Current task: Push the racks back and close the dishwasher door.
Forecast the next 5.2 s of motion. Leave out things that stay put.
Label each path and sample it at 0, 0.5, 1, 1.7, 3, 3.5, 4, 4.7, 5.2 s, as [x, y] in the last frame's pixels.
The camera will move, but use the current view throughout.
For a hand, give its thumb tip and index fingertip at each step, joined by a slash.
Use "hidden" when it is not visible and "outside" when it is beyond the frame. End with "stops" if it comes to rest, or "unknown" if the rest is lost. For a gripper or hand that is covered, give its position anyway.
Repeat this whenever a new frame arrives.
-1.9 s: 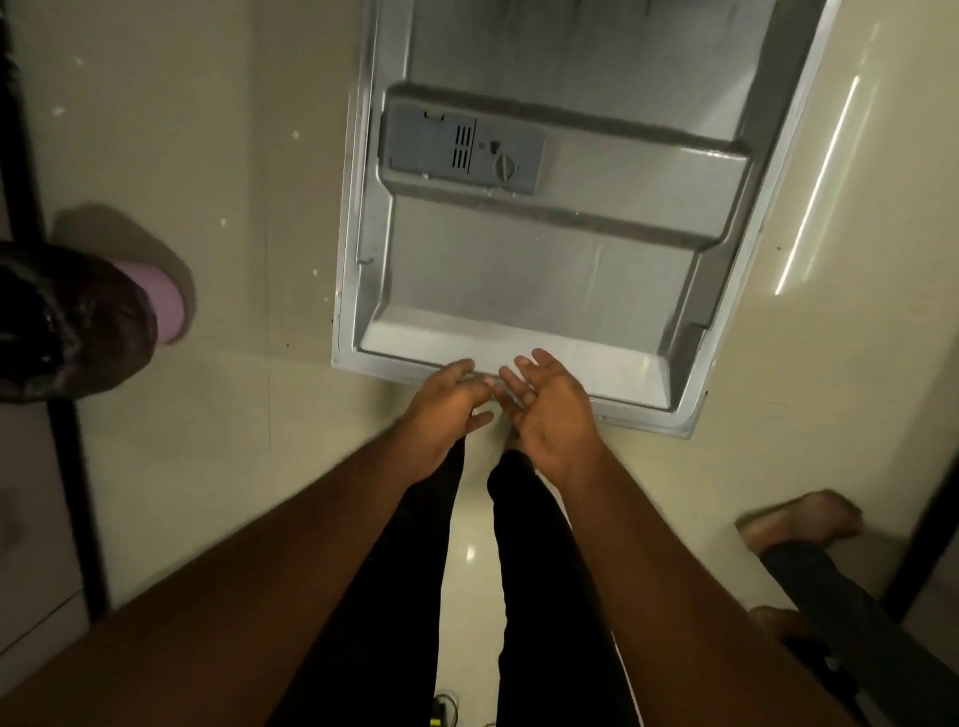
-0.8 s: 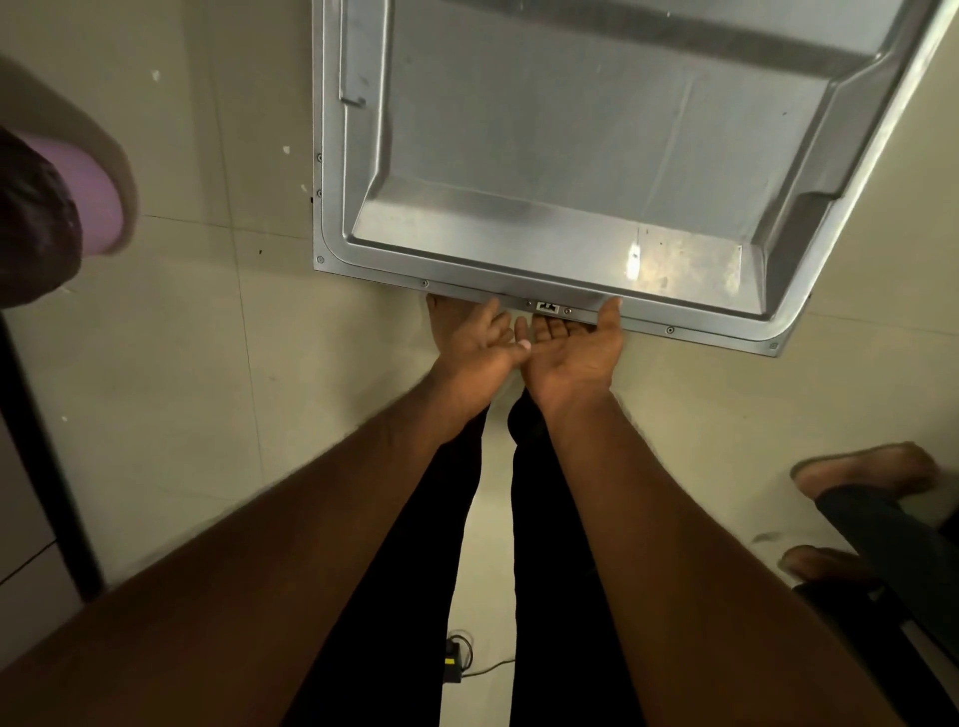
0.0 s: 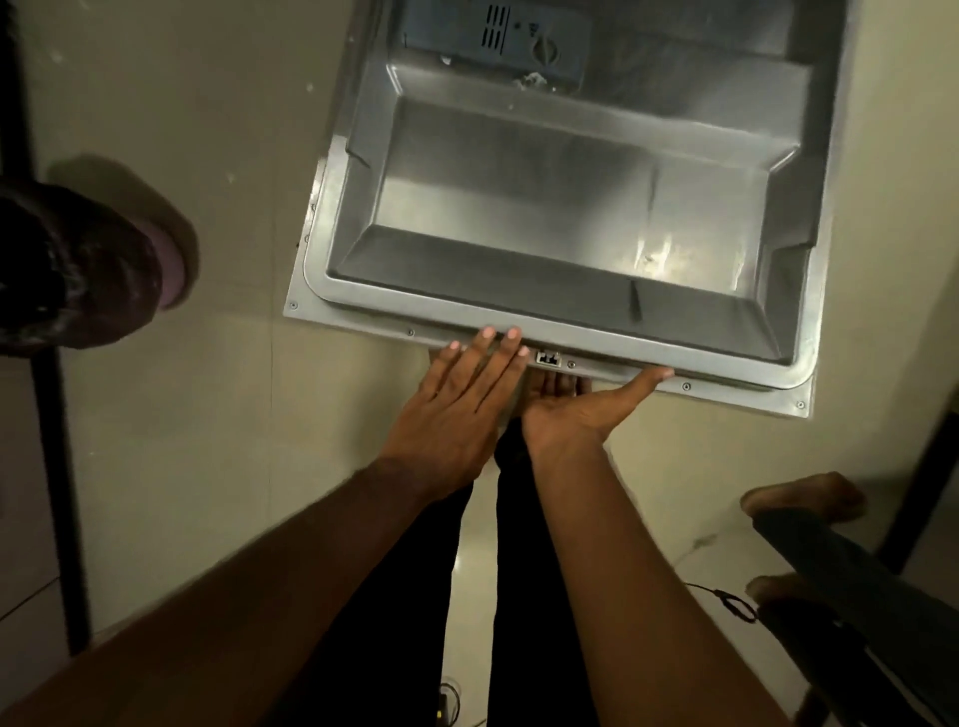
silver dishwasher door: [592, 142] [633, 72] outside outside outside outside outside outside outside
left hand: [495, 416]/[513, 347] [592, 275]/[614, 99] unknown
right hand: [656, 356]/[583, 349] [882, 235]/[738, 236] unknown

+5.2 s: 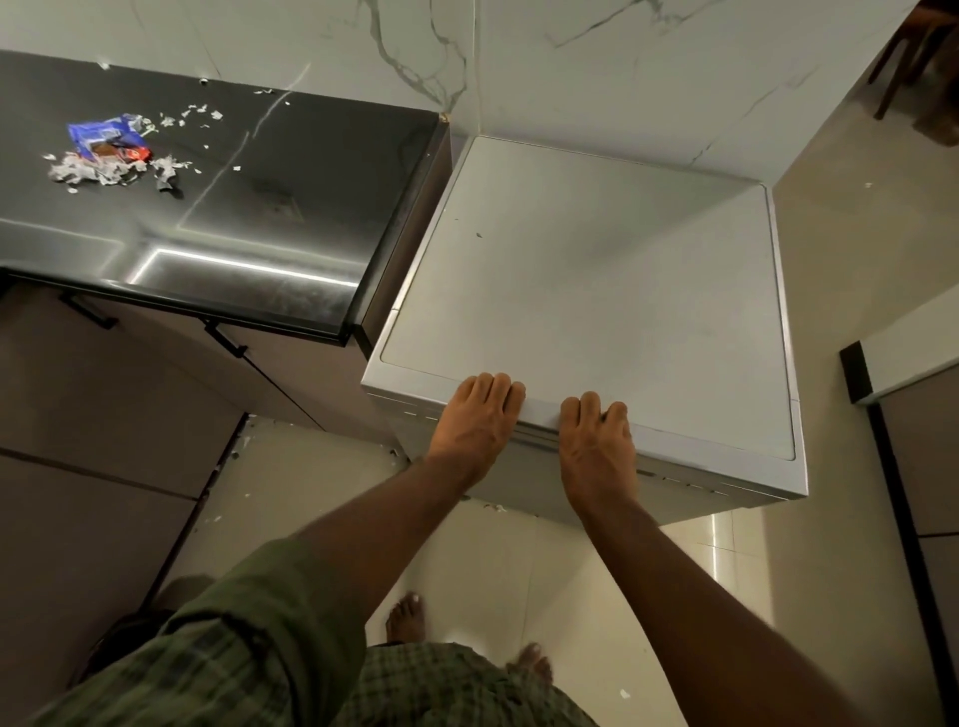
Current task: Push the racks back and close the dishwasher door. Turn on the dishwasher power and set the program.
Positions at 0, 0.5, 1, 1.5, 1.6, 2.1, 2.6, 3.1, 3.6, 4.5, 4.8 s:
left hand: [489, 433]/[507, 396] [492, 443]/[511, 397] [501, 373]/[512, 339] [500, 290]/[511, 283] [505, 280]/[516, 278] [501, 269]/[511, 269] [530, 99]/[537, 70] [513, 17]/[517, 5] [533, 241]/[536, 224] [495, 361]/[493, 298] [447, 417]/[470, 343]
right hand: [585, 458]/[586, 422] [579, 463]/[582, 413] [556, 392]/[576, 398] [559, 292]/[565, 264] [569, 286]/[576, 241] [574, 284]/[577, 247] [578, 284]/[577, 251] [578, 271]/[580, 235] [575, 281]/[580, 243] [583, 361]/[580, 346] [551, 409]/[554, 378]

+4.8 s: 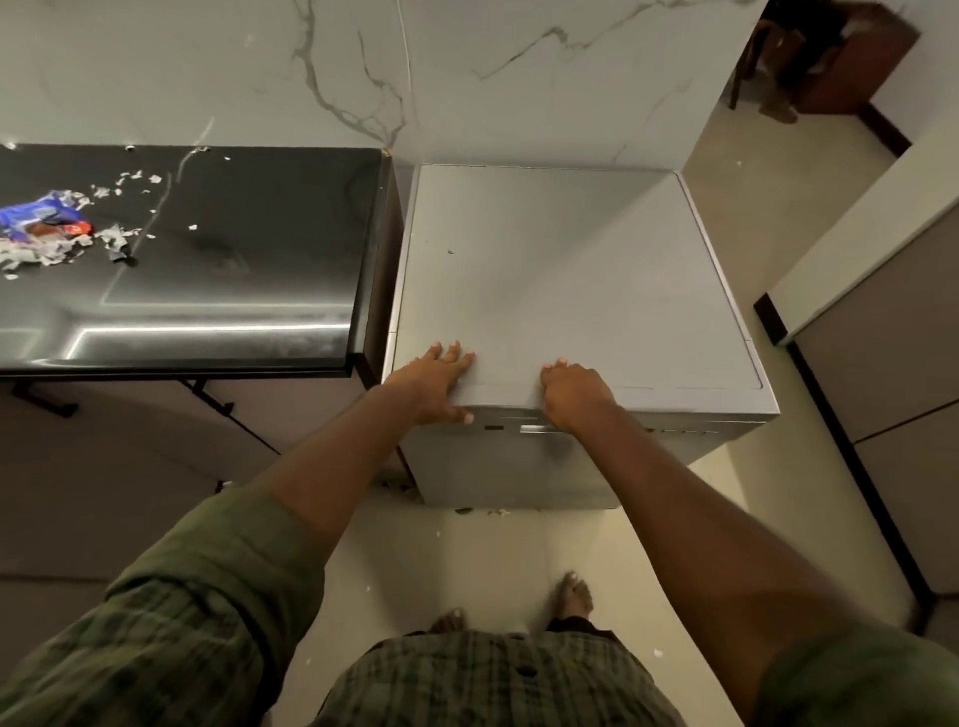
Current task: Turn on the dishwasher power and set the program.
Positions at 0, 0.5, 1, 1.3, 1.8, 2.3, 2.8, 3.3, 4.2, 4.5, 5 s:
left hand: [468, 419]/[471, 348] [421, 405]/[464, 358] [423, 406]/[466, 355] [420, 409]/[466, 355] [443, 416]/[463, 356] [444, 414]/[464, 355] [444, 411]/[465, 355] [444, 416]/[462, 356] [513, 468]/[508, 360] [510, 472]/[506, 361] [505, 475]/[504, 360]
right hand: [559, 391]/[552, 364] [561, 412]/[553, 407] [552, 409]/[546, 409] [546, 415]/[550, 409] [556, 410]/[555, 406] [553, 407]/[551, 398] [553, 411]/[555, 407] [553, 415]/[544, 370] [707, 414]/[667, 358] [713, 418]/[670, 363] [721, 423]/[685, 367]

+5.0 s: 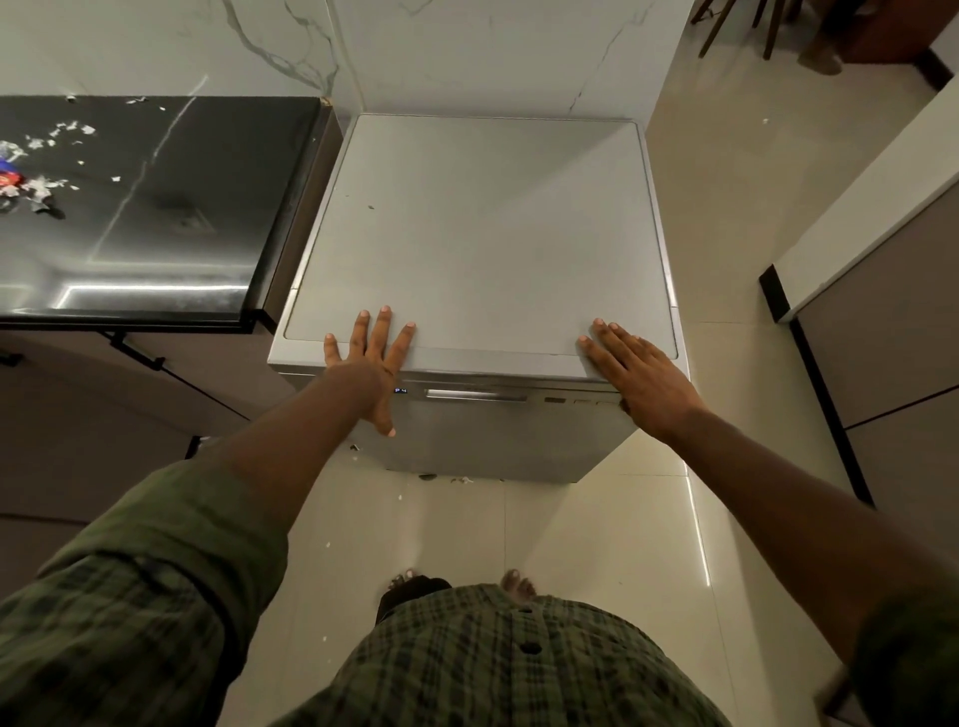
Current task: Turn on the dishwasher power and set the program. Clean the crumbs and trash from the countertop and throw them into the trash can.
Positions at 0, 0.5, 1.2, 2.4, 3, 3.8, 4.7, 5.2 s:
left hand: [392, 438]/[400, 320] [397, 437]/[401, 320] [399, 433]/[403, 321] [400, 432]/[403, 319] [401, 432]/[403, 322] [410, 427]/[403, 322] [250, 368]/[262, 335] [95, 335]/[85, 305]
right hand: [633, 395]/[591, 333] [635, 393]/[593, 334] [534, 400]/[564, 311] [536, 397]/[565, 310] [537, 397]/[564, 311] [529, 391]/[564, 310] [284, 358]/[358, 301] [125, 306]/[175, 267]

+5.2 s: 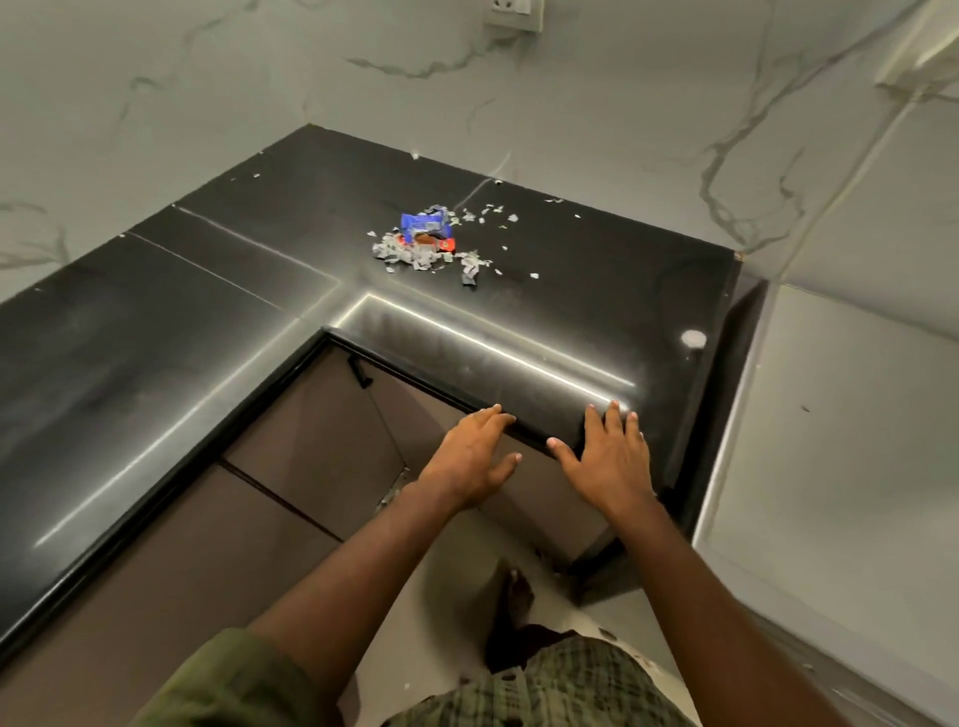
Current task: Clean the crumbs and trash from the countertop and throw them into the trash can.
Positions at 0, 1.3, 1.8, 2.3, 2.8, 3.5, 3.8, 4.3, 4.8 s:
handful of torn paper scraps: [420, 256] [435, 263] [471, 277] [434, 285] [423, 295] [440, 298] [445, 320] [392, 360] [243, 588]
blue snack wrapper: [424, 226] [424, 226] [448, 239] [436, 231] stops
left hand: [519, 454]/[511, 412] [417, 248]/[401, 232] [449, 263]/[453, 248] [403, 233]/[420, 237] [405, 232]/[425, 244] [437, 256]/[446, 264] [426, 264]/[449, 281] [359, 339]/[386, 333] [170, 586]/[217, 552]
right hand: [553, 435]/[595, 403] [520, 265]/[576, 260] [501, 263]/[535, 255] [452, 256]/[446, 251] [424, 260]/[411, 263] [442, 273]/[438, 269] [449, 297]/[440, 292] [392, 327]/[377, 317] [241, 556]/[228, 549]

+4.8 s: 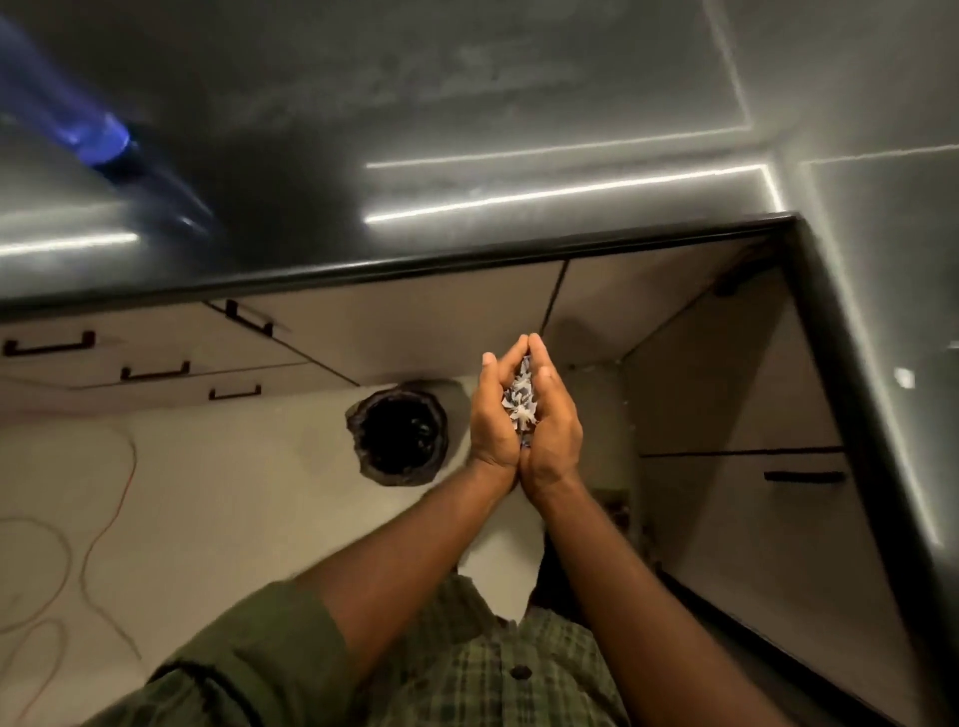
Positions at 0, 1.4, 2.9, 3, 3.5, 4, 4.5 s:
handful of torn paper scraps: [520, 400] [366, 413] hidden hidden hidden hidden hidden
left hand: [489, 354]/[522, 348] [319, 405]/[353, 403] [440, 318]/[500, 326] [501, 307]/[558, 320] [845, 292]/[852, 292] [921, 300]/[910, 273] outside
right hand: [539, 374]/[528, 351] [399, 400]/[394, 398] [552, 356]/[506, 336] [617, 359]/[564, 329] [866, 310]/[876, 282] [922, 307]/outside outside

